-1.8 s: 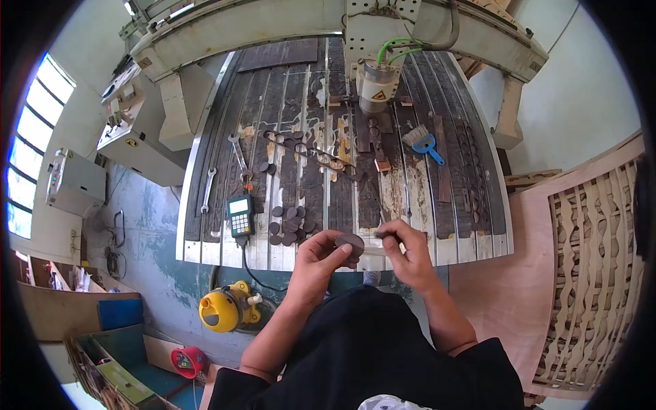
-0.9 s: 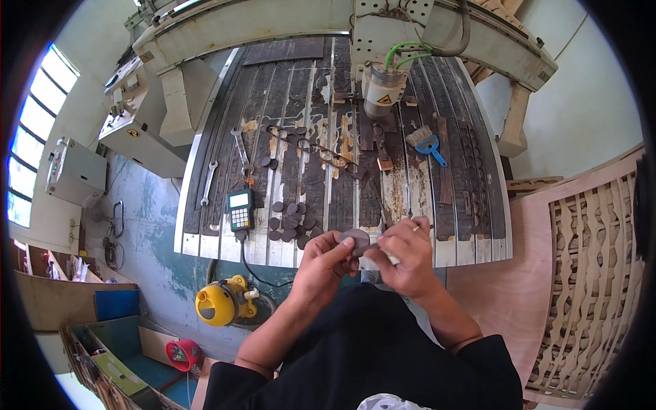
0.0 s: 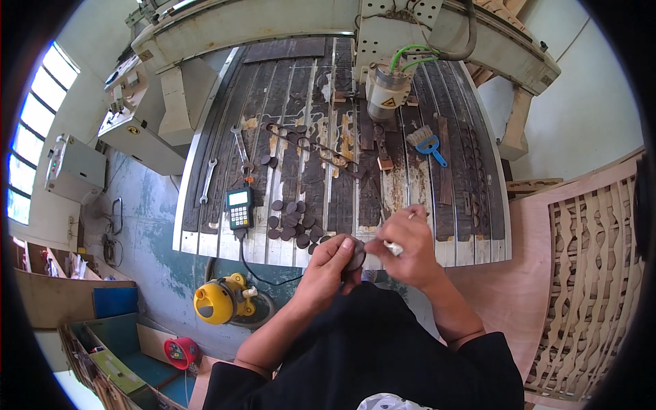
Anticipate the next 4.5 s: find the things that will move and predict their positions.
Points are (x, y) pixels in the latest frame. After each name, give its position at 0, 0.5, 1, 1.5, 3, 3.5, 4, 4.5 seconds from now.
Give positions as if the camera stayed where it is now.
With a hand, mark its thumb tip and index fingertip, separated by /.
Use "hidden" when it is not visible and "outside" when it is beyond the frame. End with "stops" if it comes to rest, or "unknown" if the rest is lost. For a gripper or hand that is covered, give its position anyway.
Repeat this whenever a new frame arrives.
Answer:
dark oval wooden piece: (355, 255) (351, 259) (353, 253) (373, 232) (389, 244) (389, 247) (409, 236) (391, 235)
thin dark sanding stick: (377, 243) (369, 264) (377, 240) (425, 217) (433, 243) (429, 243) (455, 243) (426, 228)
left hand: (349, 239)/(361, 252) (345, 239)/(357, 252) (349, 237)/(360, 253) (380, 236)/(381, 228) (395, 251)/(391, 253) (393, 251)/(395, 243) (385, 240)/(396, 214) (388, 235)/(388, 224)
right hand: (366, 247)/(384, 244) (361, 265)/(375, 262) (362, 254)/(379, 251) (416, 215)/(430, 221) (417, 242)/(436, 243) (414, 247)/(433, 230) (420, 244)/(430, 221) (420, 232)/(427, 225)

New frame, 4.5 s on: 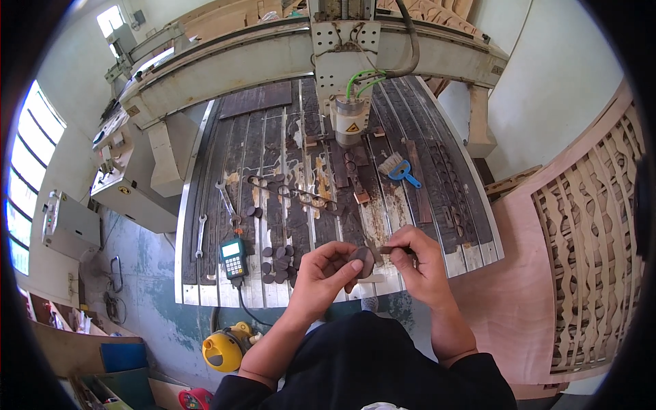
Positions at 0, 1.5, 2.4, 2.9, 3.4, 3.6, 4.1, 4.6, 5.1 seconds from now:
dark oval wooden piece: (362, 261) (356, 272) (355, 268) (351, 270) (352, 276) (350, 279) stops
thin dark sanding stick: (392, 249) (381, 276) (379, 256) (374, 270) (373, 258) (369, 266) (383, 262) (391, 269) (379, 254)
left hand: (358, 262)/(358, 252) (350, 268)/(350, 266) (350, 262)/(349, 256) (343, 264)/(347, 260) (345, 270)/(351, 263) (344, 271)/(350, 265) (347, 284)/(346, 275) (351, 290)/(352, 279) (349, 288)/(348, 276)
right hand: (387, 254)/(392, 246) (373, 279)/(382, 278) (385, 255)/(394, 255) (366, 279)/(375, 278) (374, 260)/(386, 257) (366, 275)/(377, 271) (378, 267)/(384, 262) (363, 284)/(363, 278) (368, 265)/(367, 262)

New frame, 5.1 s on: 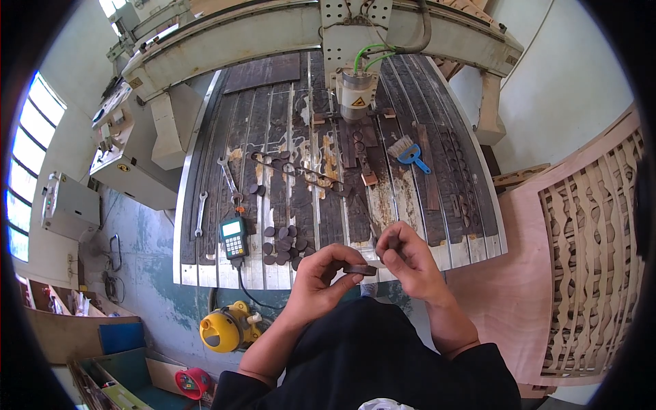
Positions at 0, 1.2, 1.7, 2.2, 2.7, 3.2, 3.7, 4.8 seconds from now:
dark oval wooden piece: (360, 270) (351, 255) (352, 262) (353, 262) (361, 265) (358, 263) (349, 247) (292, 256)
thin dark sanding stick: (394, 243) (381, 239) (375, 246) (376, 259) (378, 268) (400, 225) (400, 239) (382, 281)
left hand: (358, 277)/(359, 265) (347, 250)/(350, 249) (350, 257)/(354, 254) (351, 254)/(358, 256) (355, 256)/(364, 262) (354, 252)/(360, 256) (350, 248)/(350, 237) (295, 256)/(293, 252)
right hand: (382, 254)/(380, 251) (376, 241)/(378, 235) (367, 251)/(385, 245) (365, 266)/(381, 258) (365, 266)/(383, 258) (393, 225)/(409, 226) (393, 234)/(400, 239) (377, 285)/(386, 283)

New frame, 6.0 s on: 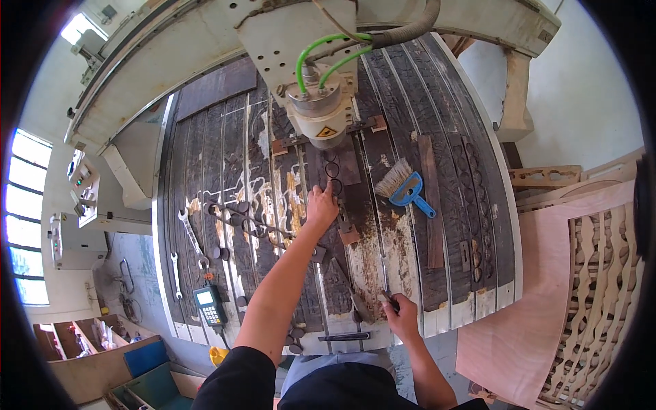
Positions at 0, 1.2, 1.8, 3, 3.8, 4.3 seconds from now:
thin dark sanding stick: (391, 300) (340, 202) (356, 290) (261, 408) outside (350, 324)
dark oval wooden piece: (335, 189) (312, 255) (318, 296) (239, 397) (225, 403) (230, 374)
left hand: (333, 199)/(328, 182) (308, 259)/(305, 250) (311, 298)/(315, 288) (233, 401)/(236, 387) (232, 402)/(226, 399) (239, 377)/(228, 373)
right hand: (384, 303)/(389, 300) (335, 210)/(338, 206) (356, 297)/(353, 289) (240, 403)/(244, 394) outside/(229, 408) (337, 333)/(348, 326)

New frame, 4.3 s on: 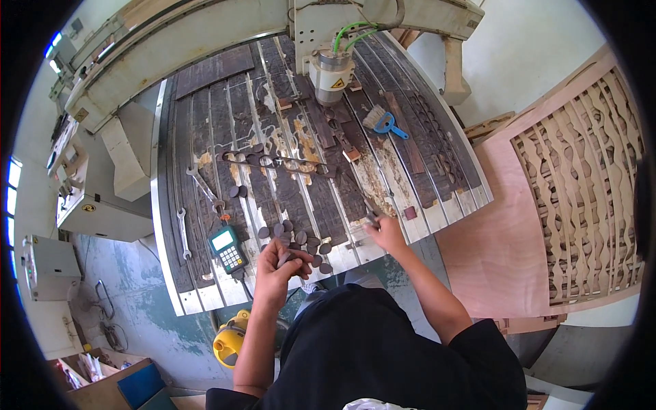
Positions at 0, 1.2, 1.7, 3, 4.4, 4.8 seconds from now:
thin dark sanding stick: (372, 220) (344, 231) (339, 220) (397, 220) (391, 229) (353, 222)
dark oval wooden piece: (290, 258) (279, 232) (271, 229) (320, 210) (313, 220) (296, 221)
flat metal blade: (363, 241) (308, 225) (301, 218) (356, 205) (356, 212) (361, 224)
left hand: (302, 257)/(288, 258) (294, 244)/(281, 211) (289, 243)/(271, 204) (339, 230)/(325, 184) (331, 238)/(313, 193) (318, 233)/(292, 198)
right hand: (364, 231)/(370, 226) (343, 238)/(330, 208) (338, 230)/(322, 202) (380, 226)/(374, 190) (373, 232)/(371, 203) (352, 225)/(357, 222)

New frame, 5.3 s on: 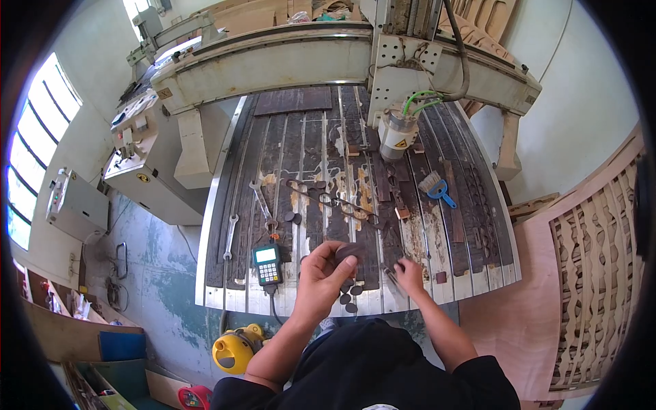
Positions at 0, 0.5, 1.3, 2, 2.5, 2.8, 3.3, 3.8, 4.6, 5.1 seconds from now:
thin dark sanding stick: (399, 266) (380, 257) (404, 267) (409, 265) (392, 279) (407, 246) (402, 250) (396, 269) (398, 266) (395, 256)
dark oval wooden piece: (350, 254) (365, 256) (375, 271) (377, 267) (377, 267) (374, 261) (367, 255) (371, 264) (369, 272) (372, 274)
left hand: (353, 259)/(350, 247) (358, 252)/(366, 264) (366, 260)/(375, 278) (379, 270)/(383, 273) (369, 256)/(380, 268) (370, 258)/(381, 256) (370, 263)/(372, 237) (363, 259)/(371, 254) (376, 275)/(377, 267) (382, 283)/(382, 277)
right hand: (395, 267)/(397, 263) (387, 256)/(398, 245) (386, 273)/(408, 268) (405, 262)/(427, 257) (383, 277)/(410, 267) (405, 243)/(426, 241) (392, 251)/(411, 248) (381, 272)/(407, 264) (385, 270)/(410, 260) (377, 276)/(405, 265)

